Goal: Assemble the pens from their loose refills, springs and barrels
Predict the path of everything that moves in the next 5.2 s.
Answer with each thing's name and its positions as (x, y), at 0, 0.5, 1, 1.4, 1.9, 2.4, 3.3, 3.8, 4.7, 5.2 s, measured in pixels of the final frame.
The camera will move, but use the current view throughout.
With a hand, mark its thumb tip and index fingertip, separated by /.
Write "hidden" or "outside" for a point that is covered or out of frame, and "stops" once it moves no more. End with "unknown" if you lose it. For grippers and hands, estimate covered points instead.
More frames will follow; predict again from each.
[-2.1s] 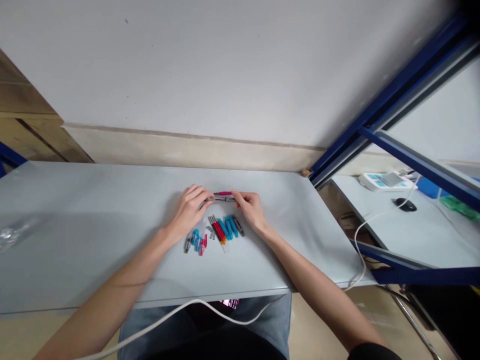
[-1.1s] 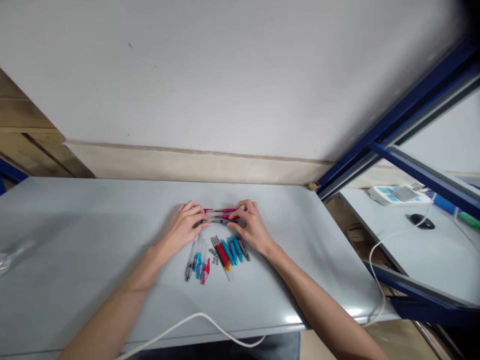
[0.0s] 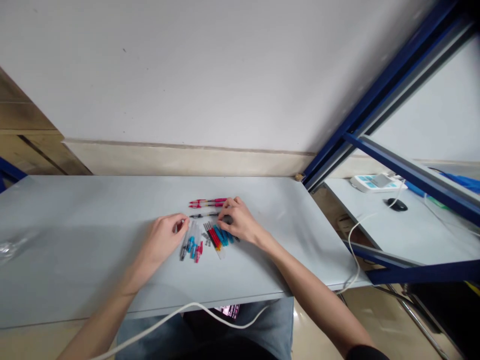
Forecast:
clear pen barrel with gray clip: (185, 243) (185, 244) hidden hidden hidden (202, 201) (210, 208) (208, 207) (202, 205) hidden
red ink refill: (216, 237) hidden hidden hidden hidden hidden (225, 201) (221, 204) hidden hidden
left hand: (188, 221)/(189, 226) (188, 230)/(187, 232) (187, 224)/(182, 226) (188, 212)/(183, 213) (201, 200)/(208, 194) (206, 202)/(207, 200) (214, 210)/(215, 208) (212, 208)/(212, 206) (204, 203)/(206, 207) (207, 205)/(209, 207)
right hand: (218, 223)/(219, 223) (212, 231)/(214, 227) (210, 228)/(213, 226) (209, 227)/(211, 225) (212, 223)/(212, 224) (214, 216)/(215, 222) (239, 191)/(238, 197) (234, 193)/(234, 198) (205, 239)/(202, 237) (205, 236)/(201, 235)

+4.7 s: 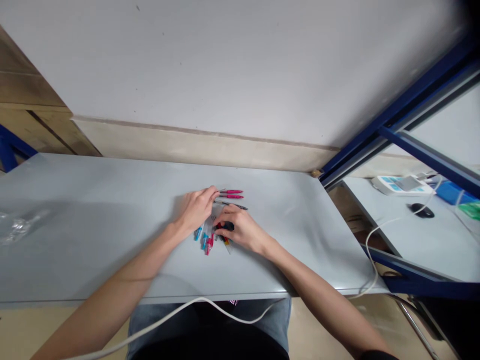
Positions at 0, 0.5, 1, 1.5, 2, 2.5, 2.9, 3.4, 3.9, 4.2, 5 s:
clear pen barrel with gray clip: (215, 196) hidden hidden hidden hidden hidden hidden hidden (205, 204) stops
small metal spring: hidden hidden hidden hidden hidden (213, 227) (222, 206) (234, 199) (232, 198) (232, 198) (232, 203)
left hand: (217, 194)/(218, 198) (219, 196)/(220, 198) (218, 197)/(219, 200) (218, 197)/(218, 200) (218, 197)/(219, 200) (218, 196)/(218, 199) (216, 197)/(222, 196) (225, 201)/(227, 203) (225, 202)/(227, 207) (226, 202)/(227, 206) (228, 207)/(231, 207)
right hand: (216, 231)/(213, 228) (216, 228)/(212, 226) (217, 227)/(215, 227) (217, 227)/(215, 227) (216, 225)/(215, 226) (216, 224)/(213, 229) (225, 209)/(220, 208) (235, 196)/(233, 196) (234, 197)/(232, 197) (234, 197)/(232, 198) (235, 201)/(233, 207)

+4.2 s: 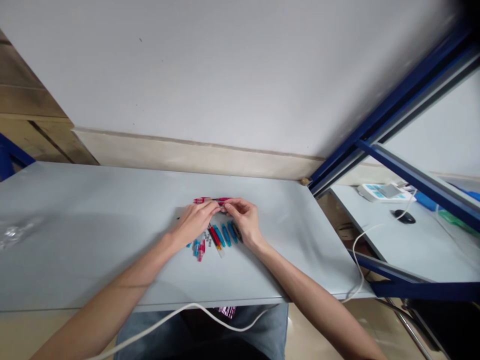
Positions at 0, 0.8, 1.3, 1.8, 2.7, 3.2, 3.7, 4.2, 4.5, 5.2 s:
clear pen barrel with gray clip: (197, 212) (200, 214) (197, 213) (194, 212) (195, 208) (194, 209) (201, 208) (218, 207) stops
gray pen grip section: (238, 233) (238, 233) (238, 233) (238, 233) (231, 202) (229, 203) (229, 205) stops
left hand: (217, 209)/(219, 213) (220, 214)/(223, 214) (222, 213)/(227, 207) (220, 210)/(223, 208) (215, 208)/(216, 211) (215, 206)/(216, 207) (220, 216)/(233, 202) (216, 209)/(223, 202) (221, 211)/(220, 208) (217, 208)/(220, 207)
right hand: (225, 204)/(223, 205) (226, 208)/(225, 214) (242, 246)/(233, 218) (242, 233)/(242, 227) (237, 199)/(235, 201) (236, 199)/(237, 209) (225, 208)/(225, 219) (230, 205)/(228, 205) (232, 202)/(233, 217) (233, 202)/(232, 215)

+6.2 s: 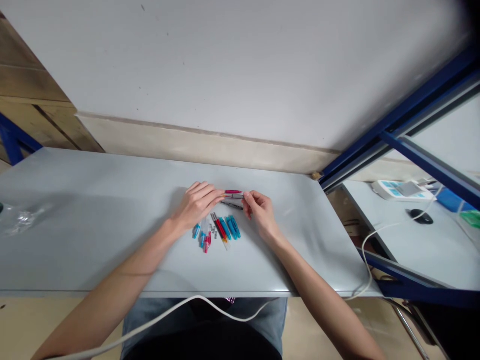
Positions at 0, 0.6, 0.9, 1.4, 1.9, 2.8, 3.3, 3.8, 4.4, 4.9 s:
clear pen barrel with blue clip: (197, 228) (197, 228) (197, 228) (197, 228) (197, 228) (197, 228) (197, 228) (197, 228) (202, 231) (211, 215)
left hand: (222, 198)/(225, 196) (221, 197)/(223, 197) (222, 198)/(223, 197) (222, 198)/(224, 197) (222, 198)/(224, 197) (213, 203)/(210, 202) (209, 197)/(207, 199) (199, 216)/(203, 210) (203, 215)/(205, 209) (197, 208)/(205, 201)
right hand: (246, 191)/(245, 206) (245, 192)/(250, 209) (244, 192)/(251, 210) (243, 192)/(248, 209) (243, 192)/(248, 209) (237, 210)/(238, 212) (239, 208)/(236, 204) (232, 213)/(226, 217) (236, 211)/(230, 214) (220, 226)/(219, 222)

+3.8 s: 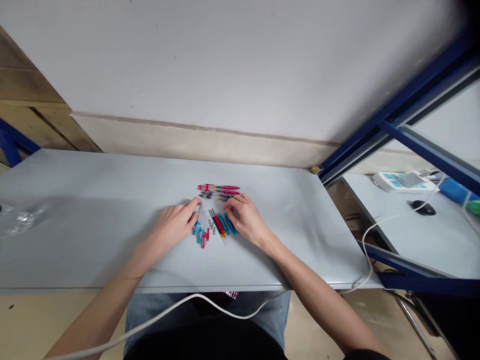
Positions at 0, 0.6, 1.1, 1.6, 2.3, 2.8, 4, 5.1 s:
clear pen barrel with blue clip: (197, 222) (195, 222) (204, 206) (204, 207) (197, 188) (204, 189) (208, 198) (205, 191)
red ink refill: (219, 224) (219, 224) hidden hidden (218, 221) (230, 207) (224, 205) hidden
left hand: (196, 213)/(201, 206) (200, 212)/(202, 205) (194, 204)/(203, 198) (199, 210)/(199, 210) (206, 179)/(205, 186) (211, 185)/(216, 185) (220, 199)/(220, 205) (210, 189)/(207, 199)
right hand: (229, 208)/(224, 212) (233, 207)/(228, 210) (218, 221)/(217, 218) (215, 218)/(218, 219) (212, 211)/(215, 211) (227, 189)/(228, 197) (221, 195)/(223, 204) (210, 235)/(211, 231)

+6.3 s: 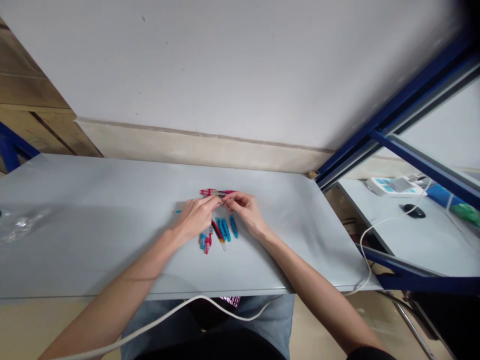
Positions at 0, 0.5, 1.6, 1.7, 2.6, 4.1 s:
right hand: (226, 200)/(223, 201) (225, 200)/(224, 202) (234, 204)/(230, 208) (235, 204)/(230, 208) (239, 210)/(237, 218) (248, 222)/(246, 230)

